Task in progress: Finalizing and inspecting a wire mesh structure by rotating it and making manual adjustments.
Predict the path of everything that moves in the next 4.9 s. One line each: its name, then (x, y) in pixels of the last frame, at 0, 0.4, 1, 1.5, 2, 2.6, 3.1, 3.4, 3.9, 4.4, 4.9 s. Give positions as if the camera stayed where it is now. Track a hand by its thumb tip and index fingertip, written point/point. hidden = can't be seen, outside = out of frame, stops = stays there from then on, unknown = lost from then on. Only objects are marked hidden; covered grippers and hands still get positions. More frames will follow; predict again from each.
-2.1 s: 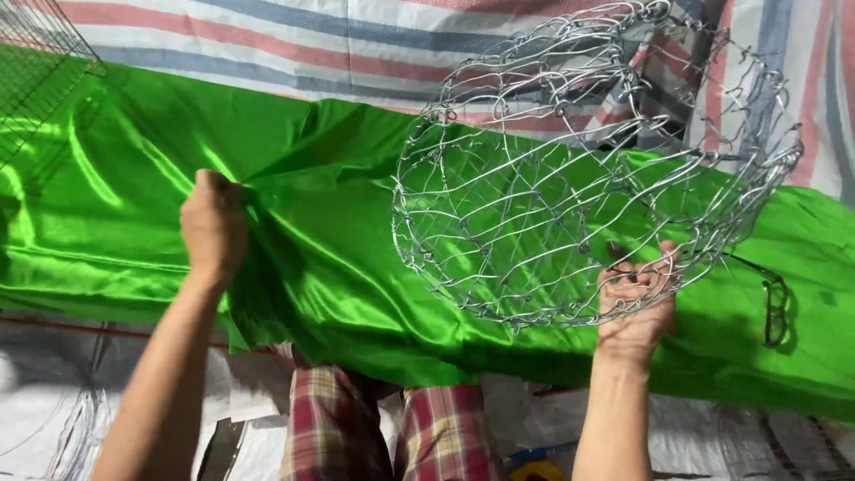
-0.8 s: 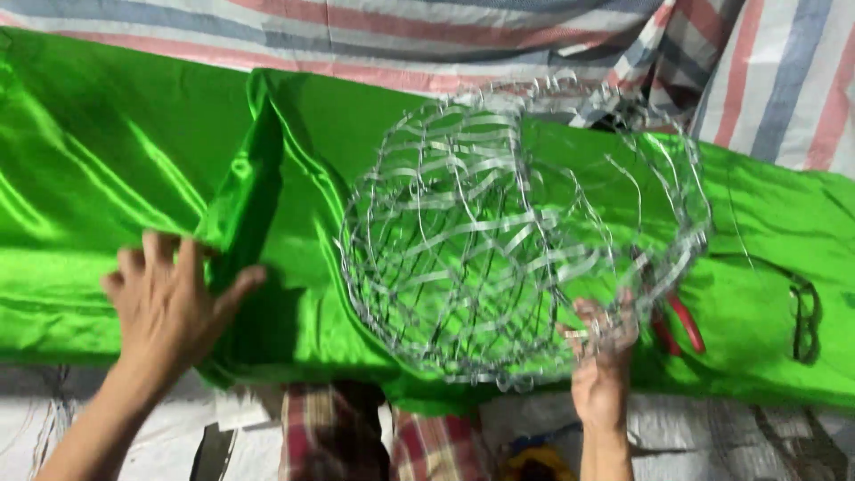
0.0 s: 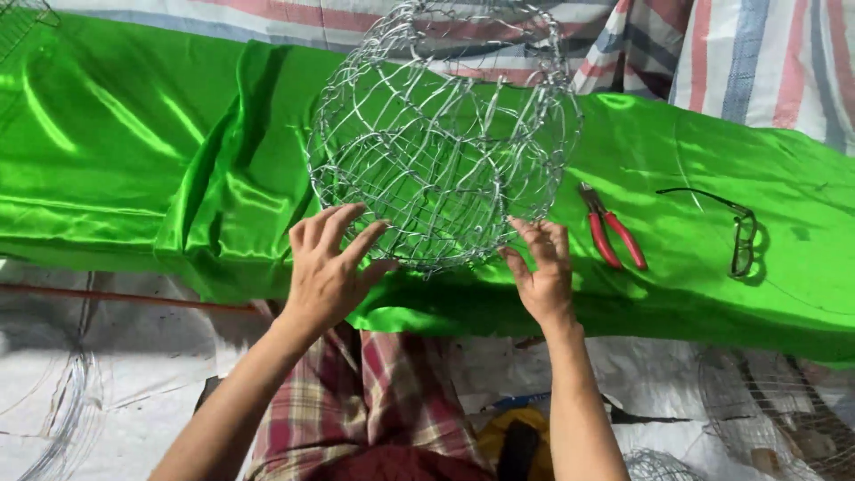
wire mesh basket: (445, 140) (444, 132) (463, 123) (442, 138) (445, 134) (456, 131) (455, 137) (450, 137) (449, 144) (425, 133) (420, 133)
left hand: (397, 258)/(387, 220) (411, 259)/(385, 244) (309, 96)/(334, 93) (350, 214)/(339, 222) (449, 263)/(438, 251) (445, 263)/(436, 256) (444, 263)/(435, 261) (440, 271)/(430, 262) (304, 123)/(313, 104) (255, 127)/(267, 135) (443, 272)/(414, 261)
right hand: (497, 248)/(509, 221) (495, 247)/(512, 227) (574, 217)/(590, 184) (501, 274)/(522, 245) (484, 264)/(504, 252) (511, 258)/(522, 237) (503, 257)/(526, 242) (504, 256)/(520, 236) (596, 198)/(567, 164) (501, 276)/(544, 243) (471, 272)/(490, 247)

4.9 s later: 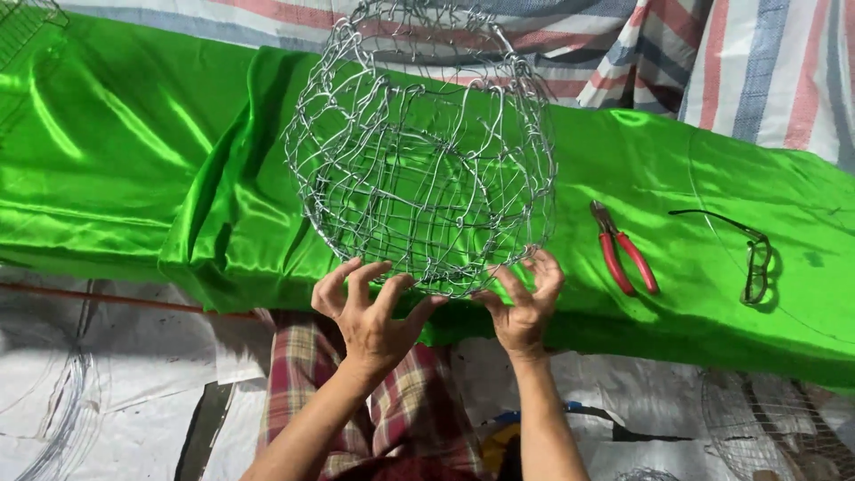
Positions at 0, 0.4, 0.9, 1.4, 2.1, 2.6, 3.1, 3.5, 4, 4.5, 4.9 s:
wire mesh basket: (421, 150) (424, 140) (424, 144) (430, 130) (433, 136) (432, 135) (428, 126) (430, 126) (421, 123) (427, 124) (427, 118)
left hand: (440, 291)/(411, 280) (448, 282)/(414, 285) (368, 255)/(316, 218) (302, 119)/(319, 104) (443, 280)/(406, 265) (438, 275)/(404, 264) (412, 259)/(396, 258) (296, 133)/(307, 112) (329, 182)/(298, 158) (433, 264)/(407, 258) (435, 252)/(410, 256)
right hand: (470, 290)/(491, 265) (484, 276)/(496, 266) (580, 248)/(583, 224) (511, 254)/(538, 220) (449, 286)/(479, 277) (452, 280)/(477, 277) (469, 268)/(486, 260) (570, 180)/(549, 169) (465, 271)/(508, 239) (447, 267)/(481, 250) (449, 252)/(485, 252)

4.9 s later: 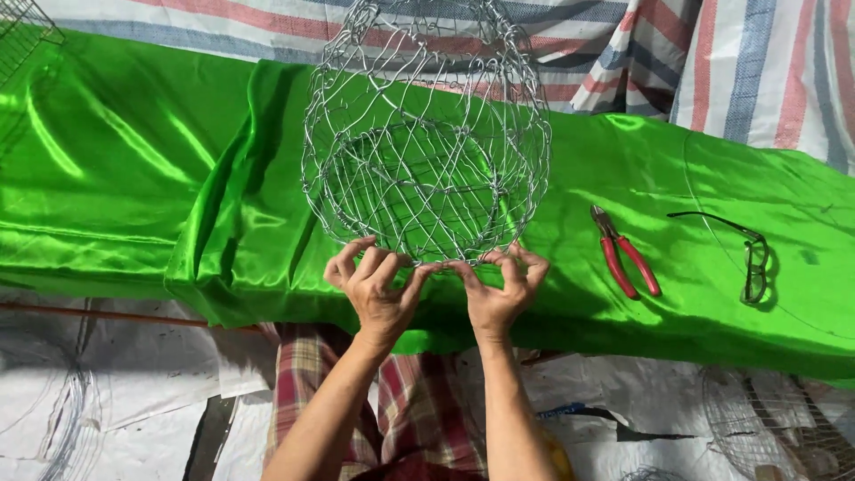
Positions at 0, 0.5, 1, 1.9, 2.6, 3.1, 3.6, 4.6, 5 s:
wire mesh basket: (426, 128) (429, 126) (430, 134) (437, 138) (442, 139) (447, 157) (435, 168) (437, 154) (445, 171)
left hand: (436, 262)/(411, 266) (322, 221)/(303, 191) (301, 136)/(309, 117) (420, 284)/(397, 264) outside (477, 18)/(453, 9) (451, 55)/(438, 49) (480, 86)/(424, 41) (481, 78)/(438, 48)
right hand: (449, 261)/(486, 260) (566, 241)/(563, 228) (508, 235)/(520, 218) (461, 279)/(487, 268) (507, 20)/outside outside (442, 8)/(438, 10) (426, 21)/(453, 54) (443, 26)/(458, 62)

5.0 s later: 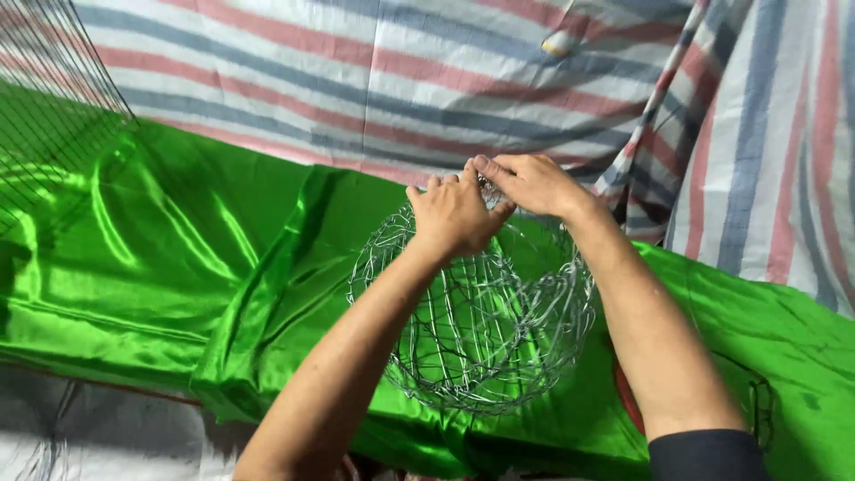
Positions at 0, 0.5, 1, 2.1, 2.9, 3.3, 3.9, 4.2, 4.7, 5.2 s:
wire mesh basket: (472, 291) (464, 253) (448, 271) (466, 296) (477, 293) (477, 293) (470, 289) (464, 297) (482, 295) (477, 293)
left hand: (509, 201)/(467, 162) (338, 164)/(355, 175) (328, 205)/(345, 200) (533, 129)/(523, 135) (523, 188)/(488, 140) (495, 142)/(479, 153) (501, 164)/(455, 166) (485, 116)/(457, 112) (573, 233)/(550, 147) (599, 270)/(549, 174)
right hand: (478, 155)/(484, 175) (608, 277)/(577, 268) (554, 304)/(569, 281) (593, 345)/(590, 285) (526, 183)/(507, 154) (505, 142)/(502, 162) (460, 171)/(452, 161) (540, 141)/(515, 119) (613, 329)/(567, 289) (574, 300)/(550, 280)

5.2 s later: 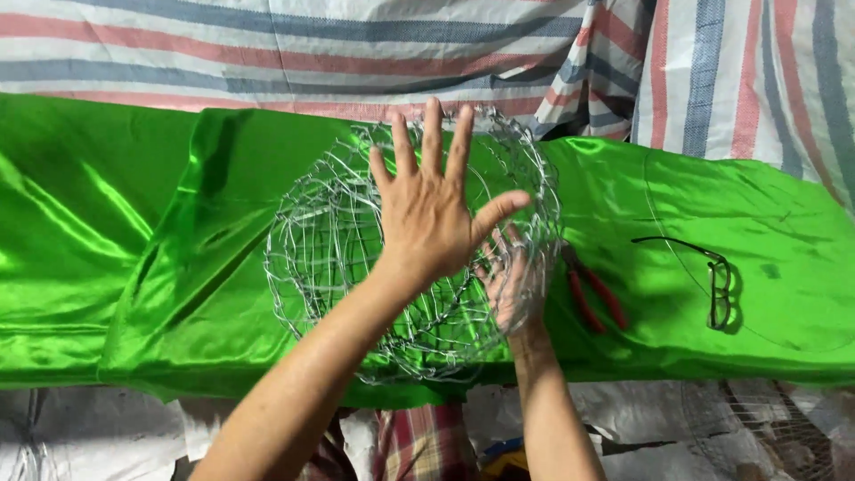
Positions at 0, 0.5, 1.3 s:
wire mesh basket: (414, 246) (409, 246) (403, 228)
left hand: (521, 199)/(461, 105) (419, 23)/(417, 21) (439, 102)/(380, 75)
right hand: (525, 239)/(504, 223) (586, 186)/(576, 148) (427, 89)/(465, 134)

